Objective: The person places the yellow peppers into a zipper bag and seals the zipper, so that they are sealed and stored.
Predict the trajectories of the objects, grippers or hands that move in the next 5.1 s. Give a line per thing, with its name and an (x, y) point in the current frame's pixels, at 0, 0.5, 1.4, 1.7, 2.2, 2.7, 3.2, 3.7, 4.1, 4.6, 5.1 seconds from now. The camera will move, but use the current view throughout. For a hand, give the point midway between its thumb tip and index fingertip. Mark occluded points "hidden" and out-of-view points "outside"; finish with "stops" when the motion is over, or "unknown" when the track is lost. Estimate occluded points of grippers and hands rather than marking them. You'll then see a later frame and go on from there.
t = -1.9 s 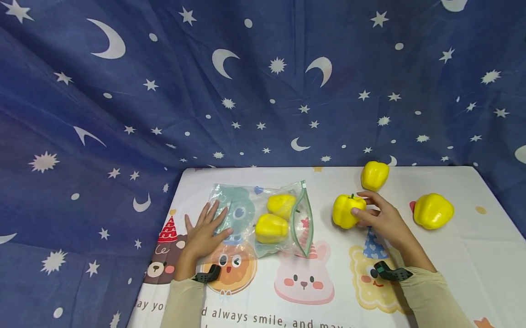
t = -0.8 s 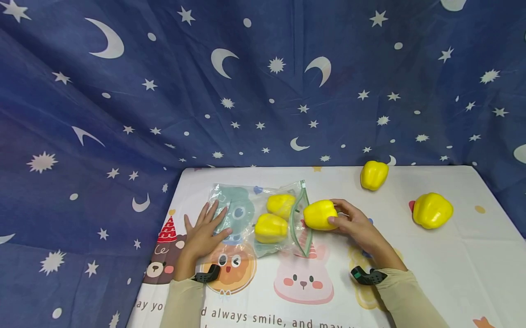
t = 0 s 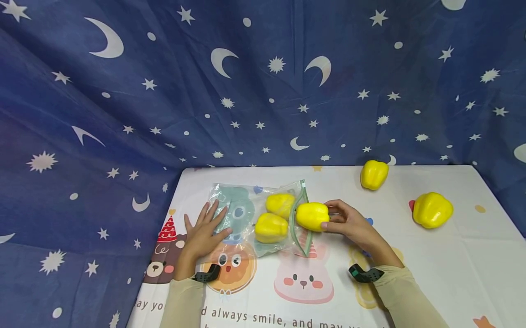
yellow bell pepper: (312, 217) (312, 216) (299, 215) (293, 215) (288, 215) (285, 214) (282, 213) stops
right hand: (321, 215) (320, 215) (308, 215) (304, 211) (299, 211) (296, 210) (295, 212) (292, 213) (293, 213) (306, 211) (340, 196)

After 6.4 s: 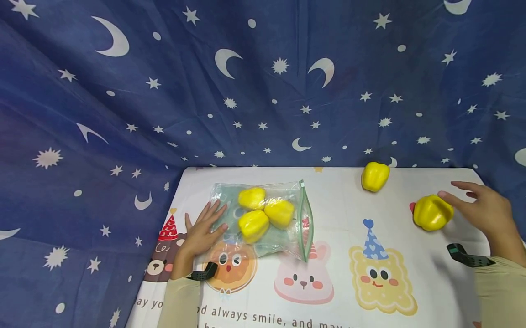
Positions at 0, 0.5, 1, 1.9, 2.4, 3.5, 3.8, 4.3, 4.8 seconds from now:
yellow bell pepper: (432, 212) (432, 212) (431, 212) (425, 211) (415, 207) (385, 210) (372, 213) (356, 214) (332, 222)
right hand: (448, 187) (447, 199) (439, 198) (427, 200) (420, 194) (386, 198) (375, 204) (360, 206) (336, 217)

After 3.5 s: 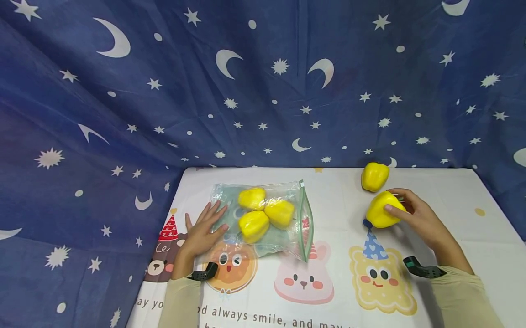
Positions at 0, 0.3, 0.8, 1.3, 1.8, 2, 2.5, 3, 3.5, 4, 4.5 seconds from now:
yellow bell pepper: (385, 210) (372, 212) (356, 214) (332, 222) (319, 226) (317, 228) (306, 232) (300, 231) (296, 231) stops
right hand: (385, 198) (375, 204) (360, 206) (336, 216) (324, 220) (320, 221) (311, 225) (306, 224) stops

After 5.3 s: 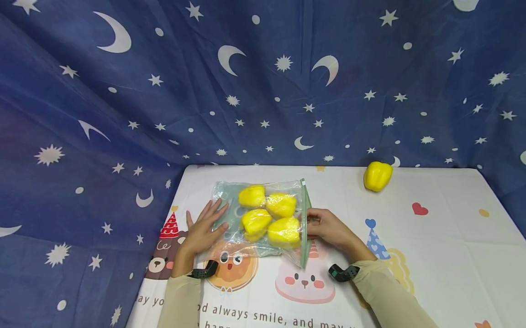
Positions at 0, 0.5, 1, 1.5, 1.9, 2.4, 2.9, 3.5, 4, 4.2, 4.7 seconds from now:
yellow bell pepper: (284, 232) (279, 232) (275, 231) (271, 231) stops
right hand: (297, 226) (293, 225) (290, 225) (284, 225) (284, 226) (296, 225) (312, 218) (341, 192) (369, 171) (373, 169) (377, 167)

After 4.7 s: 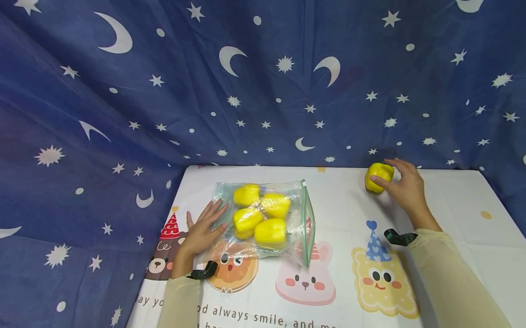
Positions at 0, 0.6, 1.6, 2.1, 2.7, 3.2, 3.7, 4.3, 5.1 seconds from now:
yellow bell pepper: (379, 178) (378, 177) (379, 178) (378, 181) (374, 187) (371, 194) (366, 198) (349, 208) (325, 217)
right hand: (378, 168) (377, 170) (379, 172) (379, 174) (373, 179) (368, 185) (362, 189) (346, 202) (328, 212)

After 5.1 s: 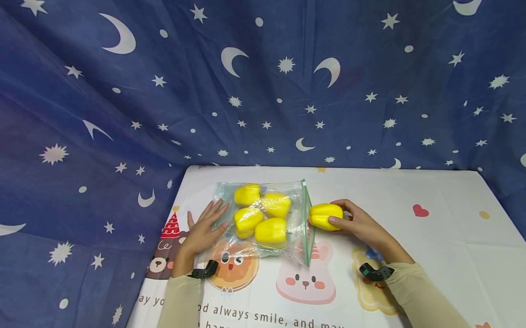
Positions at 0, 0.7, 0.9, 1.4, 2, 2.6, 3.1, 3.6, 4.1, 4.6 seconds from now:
yellow bell pepper: (325, 217) (314, 219) (304, 220) (303, 221) (296, 221) (286, 223) (280, 225) stops
right hand: (328, 212) (317, 214) (318, 212) (315, 218) (307, 218) (301, 219) (296, 223) (297, 224) (302, 222) (323, 202)

